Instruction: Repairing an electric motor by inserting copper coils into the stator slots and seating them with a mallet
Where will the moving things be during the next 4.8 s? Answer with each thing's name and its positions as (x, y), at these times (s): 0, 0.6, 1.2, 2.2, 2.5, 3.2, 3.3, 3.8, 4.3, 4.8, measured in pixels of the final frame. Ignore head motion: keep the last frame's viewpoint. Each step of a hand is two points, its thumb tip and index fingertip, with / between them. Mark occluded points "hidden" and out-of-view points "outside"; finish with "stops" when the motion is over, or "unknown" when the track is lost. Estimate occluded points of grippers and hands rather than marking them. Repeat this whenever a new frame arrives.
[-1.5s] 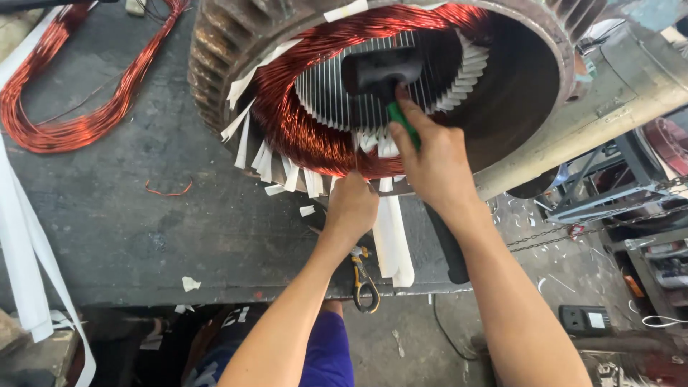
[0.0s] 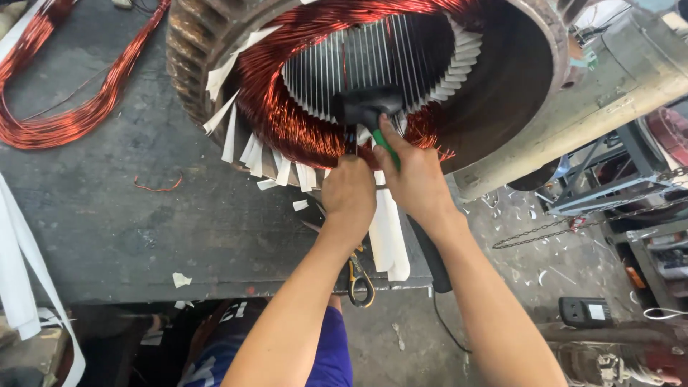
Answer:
rubber mallet with green and grey handle: (397, 167) (457, 282) (448, 255) stops
flat dark red-brown board: (350, 140) (259, 239) (217, 218) stops
left hand: (357, 173)/(351, 175) (238, 253)/(197, 266) (336, 171)/(347, 152) (352, 151)/(347, 147) (350, 145)/(348, 145) (257, 241)/(246, 238) (243, 238)/(222, 228) (344, 171)/(358, 138) (356, 171)/(354, 144) (352, 164)/(356, 146)
right hand: (377, 151)/(376, 123) (450, 269)/(471, 239) (360, 156)/(358, 143) (361, 160)/(355, 151) (359, 164)/(358, 159) (364, 171)/(353, 144) (365, 172)/(354, 146) (365, 164)/(357, 158) (401, 129)/(399, 119) (342, 145)/(341, 135)

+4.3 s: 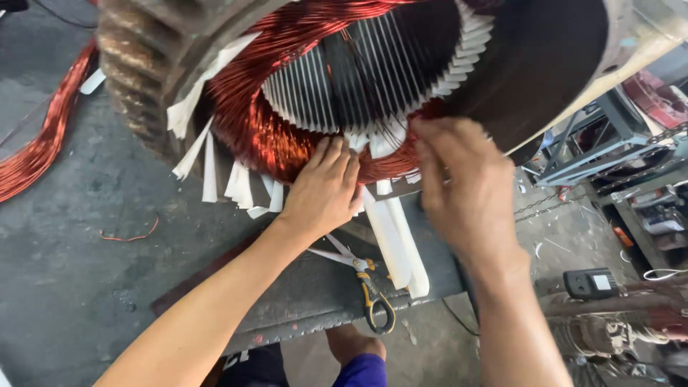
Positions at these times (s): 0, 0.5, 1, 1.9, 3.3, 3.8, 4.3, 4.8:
left hand: (358, 187)/(353, 157) (353, 179)/(355, 159) (346, 179)/(352, 158) (342, 176)/(348, 159) (335, 171)/(351, 144) (346, 168)/(351, 146) (336, 176)/(353, 150) (339, 174)/(355, 152)
right hand: (416, 143)/(411, 130) (340, 161)/(337, 148) (360, 166)/(349, 153) (356, 170)/(347, 148) (354, 156)/(351, 156) (357, 159)/(354, 153) stops

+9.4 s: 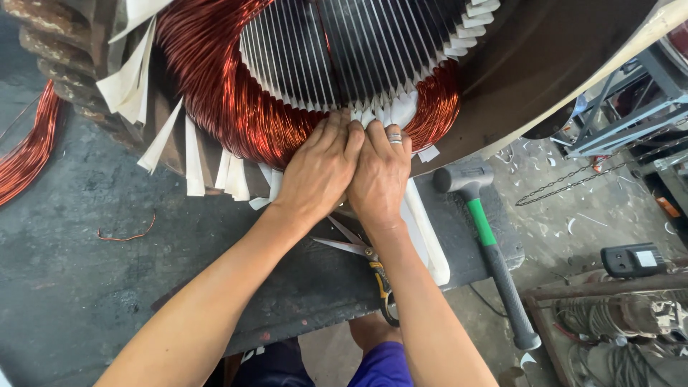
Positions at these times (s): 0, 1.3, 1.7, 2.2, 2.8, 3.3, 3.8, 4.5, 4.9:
narrow white insulation paper strip: hidden hidden hidden hidden hidden hidden (302, 265) (359, 107) (359, 115)
right hand: (356, 133)/(353, 125) (358, 133)/(353, 132) (357, 135)/(355, 138) (361, 145)/(356, 144) (358, 147)/(357, 141) (329, 244)/(319, 237) (285, 269)/(300, 266) (363, 107)/(364, 100) (362, 105)/(367, 101)

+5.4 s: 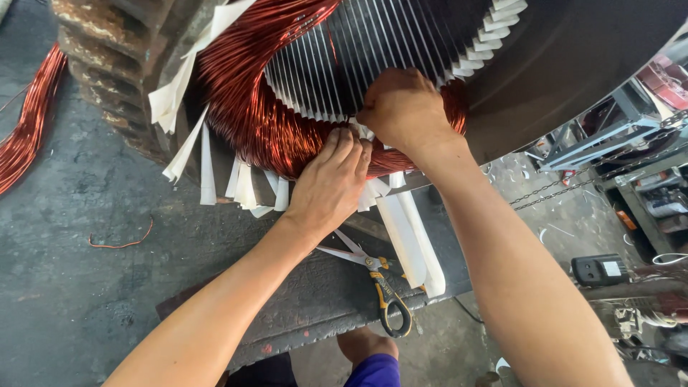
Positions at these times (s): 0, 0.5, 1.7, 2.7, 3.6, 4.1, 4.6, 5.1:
narrow white insulation paper strip: (361, 129) (359, 132) (361, 131) hidden hidden hidden hidden (364, 147)
left hand: (356, 170)/(366, 141) (356, 170)/(366, 140) (359, 173)/(368, 143) (350, 180)/(359, 158) (353, 173)/(358, 162) (349, 169)/(351, 162) (363, 175)/(351, 162) (361, 178)/(351, 153)
right hand: (358, 117)/(364, 120) (367, 113)/(364, 110) (359, 120)/(379, 125) (352, 120)/(357, 120) (355, 120)/(359, 120) (352, 117)/(359, 119) (352, 122)/(356, 122) (347, 117)/(361, 117)

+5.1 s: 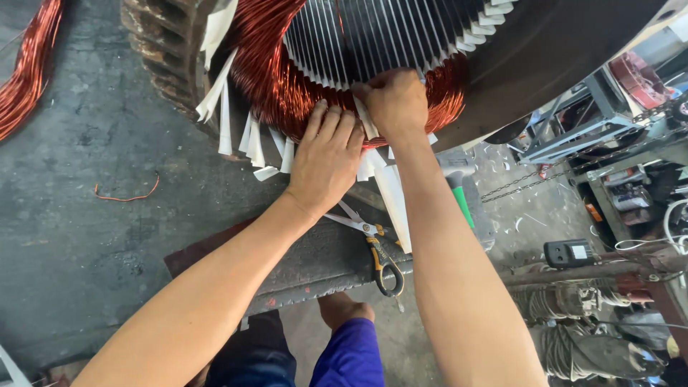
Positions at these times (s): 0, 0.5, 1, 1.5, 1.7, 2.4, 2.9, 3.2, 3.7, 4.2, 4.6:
left hand: (365, 147)/(357, 122) (366, 147)/(355, 127) (363, 143)/(353, 125) (371, 147)/(356, 118) (369, 157)/(382, 103) (369, 139)/(376, 111) stops
right hand: (352, 88)/(365, 90) (356, 95)/(361, 94) (356, 97)/(363, 101) (361, 101)/(370, 109) (375, 144)/(392, 129) (375, 126)/(387, 132) (382, 124)/(385, 125) (383, 113)/(385, 130) stops

